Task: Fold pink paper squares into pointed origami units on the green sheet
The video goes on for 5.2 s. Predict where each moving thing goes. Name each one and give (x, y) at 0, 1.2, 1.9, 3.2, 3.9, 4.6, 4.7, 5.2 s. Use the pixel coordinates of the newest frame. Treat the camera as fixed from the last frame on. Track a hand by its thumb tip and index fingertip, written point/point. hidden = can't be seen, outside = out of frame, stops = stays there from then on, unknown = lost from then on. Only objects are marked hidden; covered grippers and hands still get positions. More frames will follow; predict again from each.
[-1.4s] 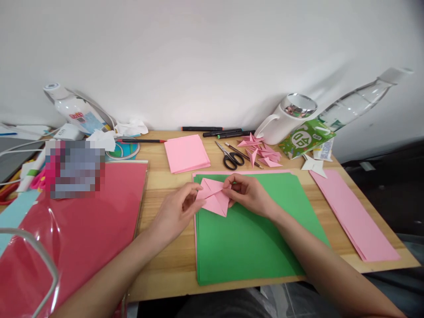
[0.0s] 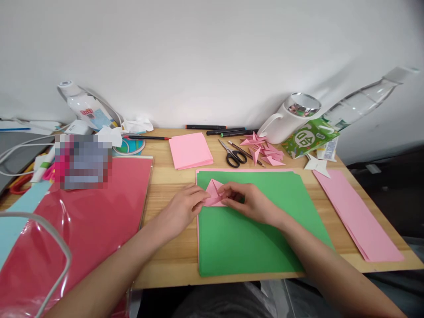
left hand: (205, 202)/(212, 202) (212, 215)/(218, 215) (208, 209)/(212, 210) (208, 205)/(207, 211) (207, 207)/(205, 205) (210, 202)/(207, 206) (210, 204)/(207, 205) (207, 204)/(216, 197)
right hand: (222, 202)/(217, 198) (223, 209)/(216, 207) (222, 205)/(211, 207) (216, 206)/(215, 205) (216, 204)/(215, 205) (217, 203)/(217, 204) (216, 203)/(218, 204) (228, 213)/(220, 213)

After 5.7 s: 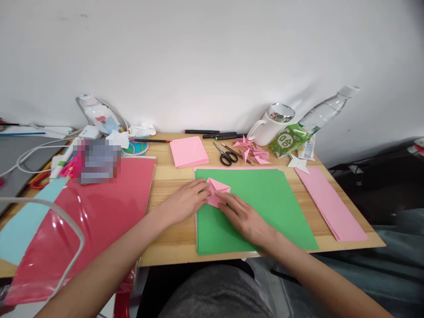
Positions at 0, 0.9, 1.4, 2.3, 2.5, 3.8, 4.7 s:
partly folded pink origami paper: (216, 192) (221, 198) stops
left hand: (207, 201)/(212, 195) (216, 225)/(219, 215) (210, 219)/(218, 207) (209, 226)/(216, 212) (209, 224)/(216, 213) (212, 233)/(216, 212) (214, 238)/(217, 212)
right hand: (224, 211)/(215, 209) (229, 211)/(224, 213) (227, 214)/(223, 213) (225, 217)/(227, 219) (224, 209)/(225, 213) (223, 204)/(225, 209) (222, 205)/(225, 209)

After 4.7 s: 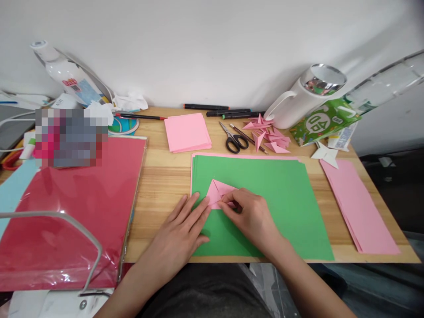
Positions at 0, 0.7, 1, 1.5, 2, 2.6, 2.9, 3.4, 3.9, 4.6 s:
partly folded pink origami paper: (218, 195) (218, 195) (216, 194) (220, 194) (220, 194) (220, 193) (219, 192) (224, 196) (219, 206) (217, 208)
left hand: (209, 239)/(214, 210) (211, 240)/(212, 210) (215, 240)/(213, 209) (224, 229)/(214, 211) (221, 227)/(215, 211) (217, 223)/(214, 214) (216, 223)/(214, 212) (214, 226)/(215, 210) (208, 226)/(208, 205) (211, 230)/(212, 208)
right hand: (222, 202)/(224, 207) (222, 200)/(225, 204) (221, 199)/(224, 202) (227, 199)/(230, 197) (229, 200)/(229, 203) (224, 203)/(222, 206) (220, 203)/(221, 206) (242, 203)/(244, 204) (224, 202)/(221, 185) (222, 206)/(223, 190)

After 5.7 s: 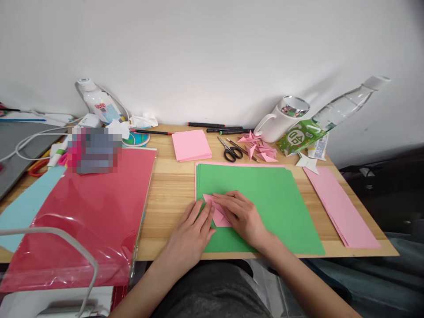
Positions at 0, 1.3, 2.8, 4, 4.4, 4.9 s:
left hand: (215, 229)/(215, 209) (211, 225)/(208, 204) (213, 229)/(211, 210) (208, 226)/(219, 212) (211, 224)/(218, 213) (212, 223)/(213, 210)
right hand: (222, 206)/(211, 199) (219, 213)/(209, 207) (218, 213)/(212, 200) (227, 218)/(214, 206) (228, 223)/(217, 204) (229, 226)/(217, 210)

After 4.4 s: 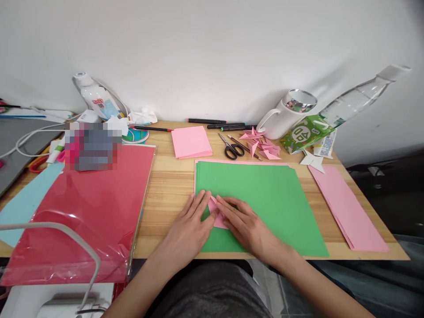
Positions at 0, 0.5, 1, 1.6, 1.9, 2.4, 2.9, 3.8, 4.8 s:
right hand: (226, 223)/(215, 203) (227, 226)/(215, 209) (230, 228)/(217, 215) (230, 227)/(217, 217) (230, 227)/(217, 217) (229, 225)/(218, 220) (228, 227)/(217, 220) (227, 226)/(220, 224) (228, 226)/(223, 228)

